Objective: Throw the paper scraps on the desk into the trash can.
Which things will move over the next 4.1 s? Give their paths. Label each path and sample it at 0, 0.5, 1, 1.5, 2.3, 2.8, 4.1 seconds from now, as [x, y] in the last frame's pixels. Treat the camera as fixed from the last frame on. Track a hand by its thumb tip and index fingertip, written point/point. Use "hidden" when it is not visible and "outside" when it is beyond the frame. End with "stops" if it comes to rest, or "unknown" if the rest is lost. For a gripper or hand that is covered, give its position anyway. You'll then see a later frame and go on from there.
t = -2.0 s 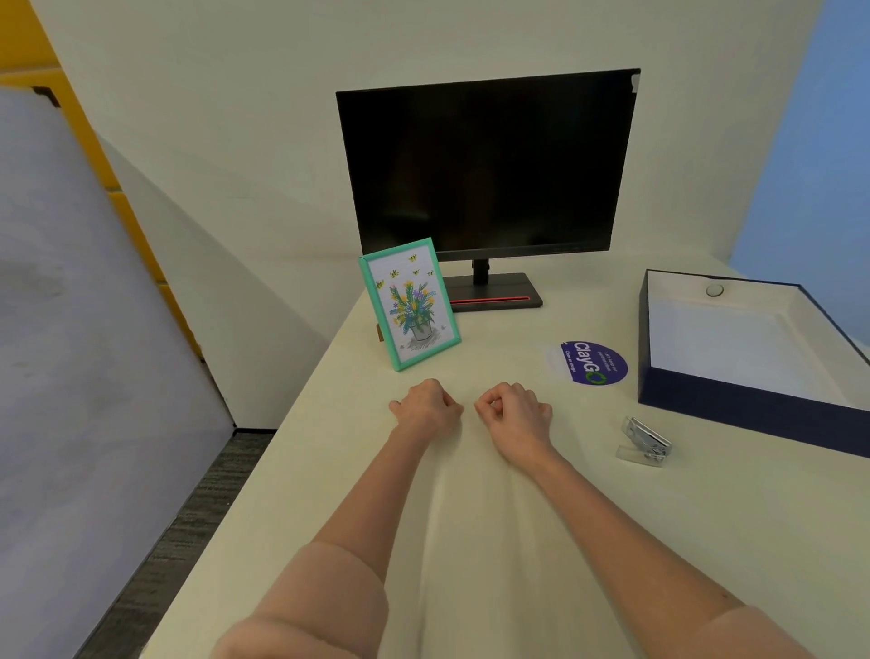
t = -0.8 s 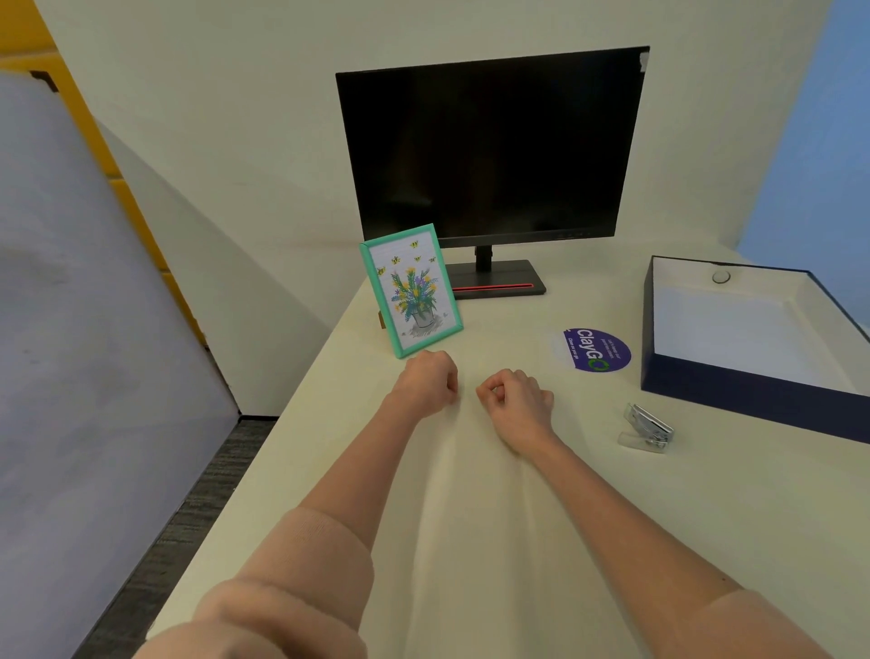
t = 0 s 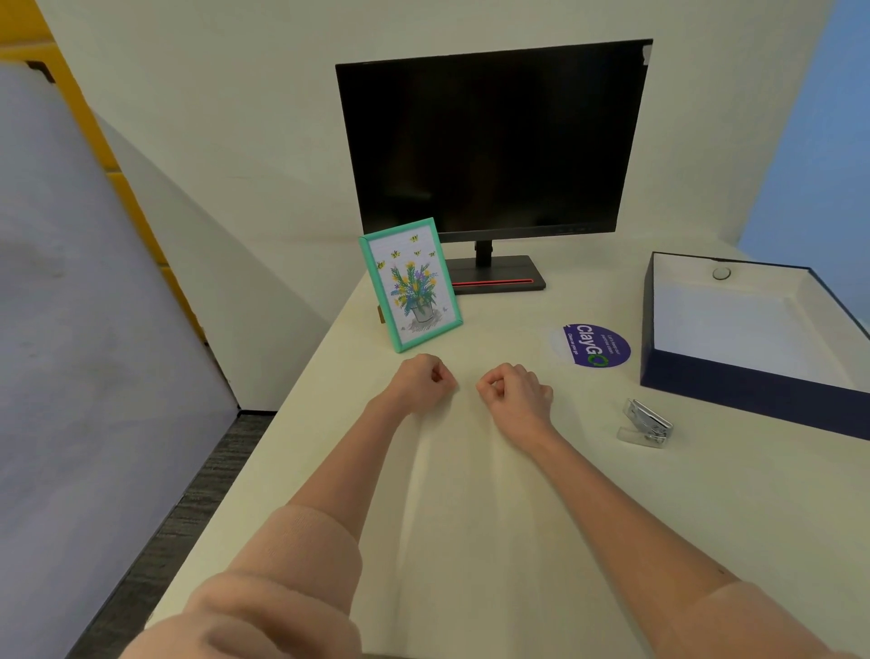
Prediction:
left hand: [448, 382]/[449, 384] [450, 387]/[450, 389] [447, 381]/[443, 384] [429, 444]/[425, 453] [436, 470]/[439, 477] [440, 458]/[434, 464] [408, 386]/[410, 391]
right hand: [487, 381]/[485, 384] [487, 382]/[484, 384] [487, 382]/[484, 385] [473, 416]/[476, 419] [482, 436]/[486, 439] [477, 404]/[476, 407] [457, 388]/[456, 396]

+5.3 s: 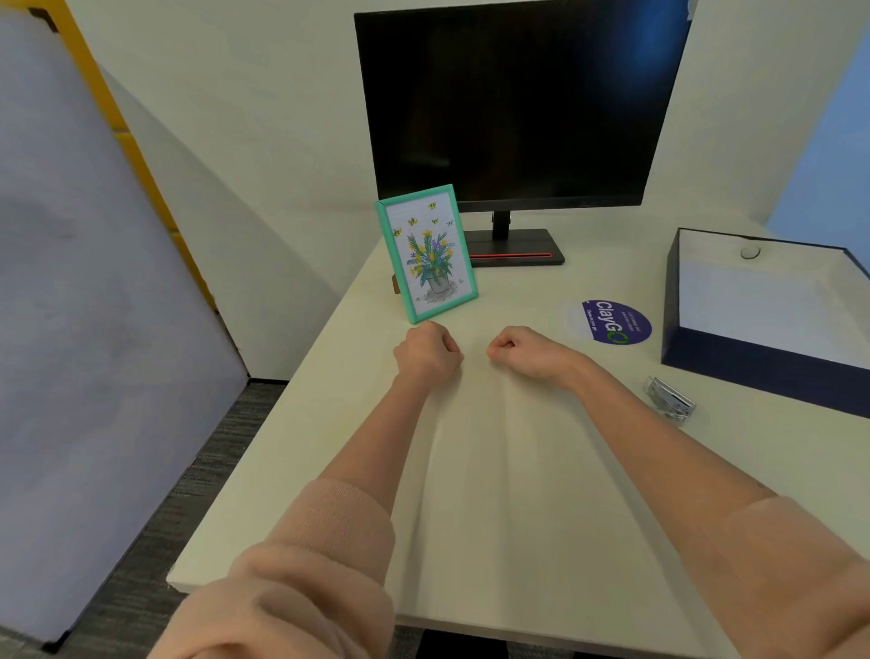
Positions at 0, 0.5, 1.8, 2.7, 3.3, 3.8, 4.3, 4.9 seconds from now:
left hand: [454, 354]/[456, 354] [450, 345]/[444, 344] outside outside outside outside outside outside
right hand: [486, 350]/[488, 357] [489, 349]/[489, 358] outside outside outside outside outside outside

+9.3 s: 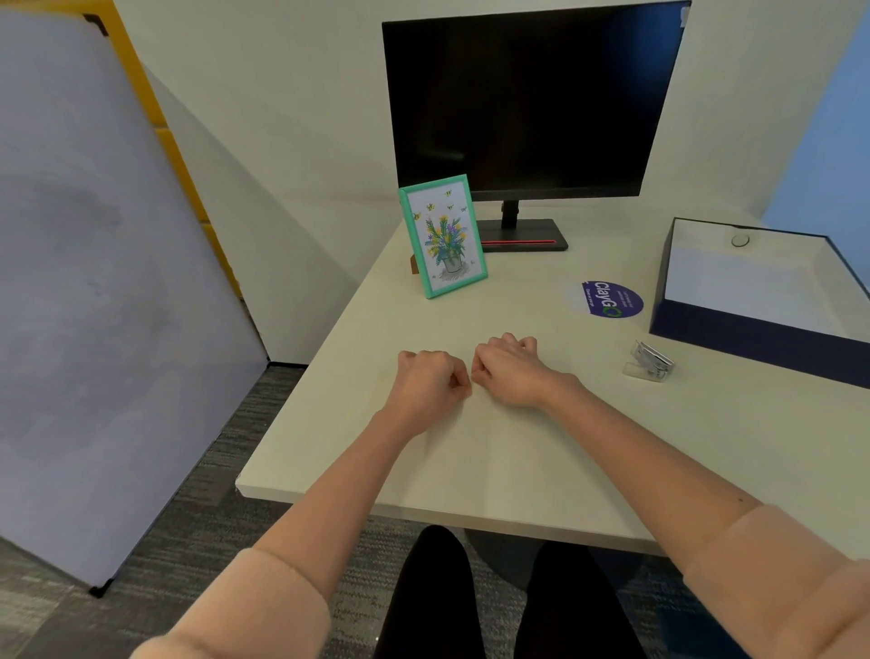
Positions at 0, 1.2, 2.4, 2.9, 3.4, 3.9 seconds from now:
left hand: [460, 381]/[468, 386] [510, 320]/[510, 324] outside outside outside outside
right hand: [478, 365]/[480, 374] [560, 317]/[557, 322] outside outside outside outside

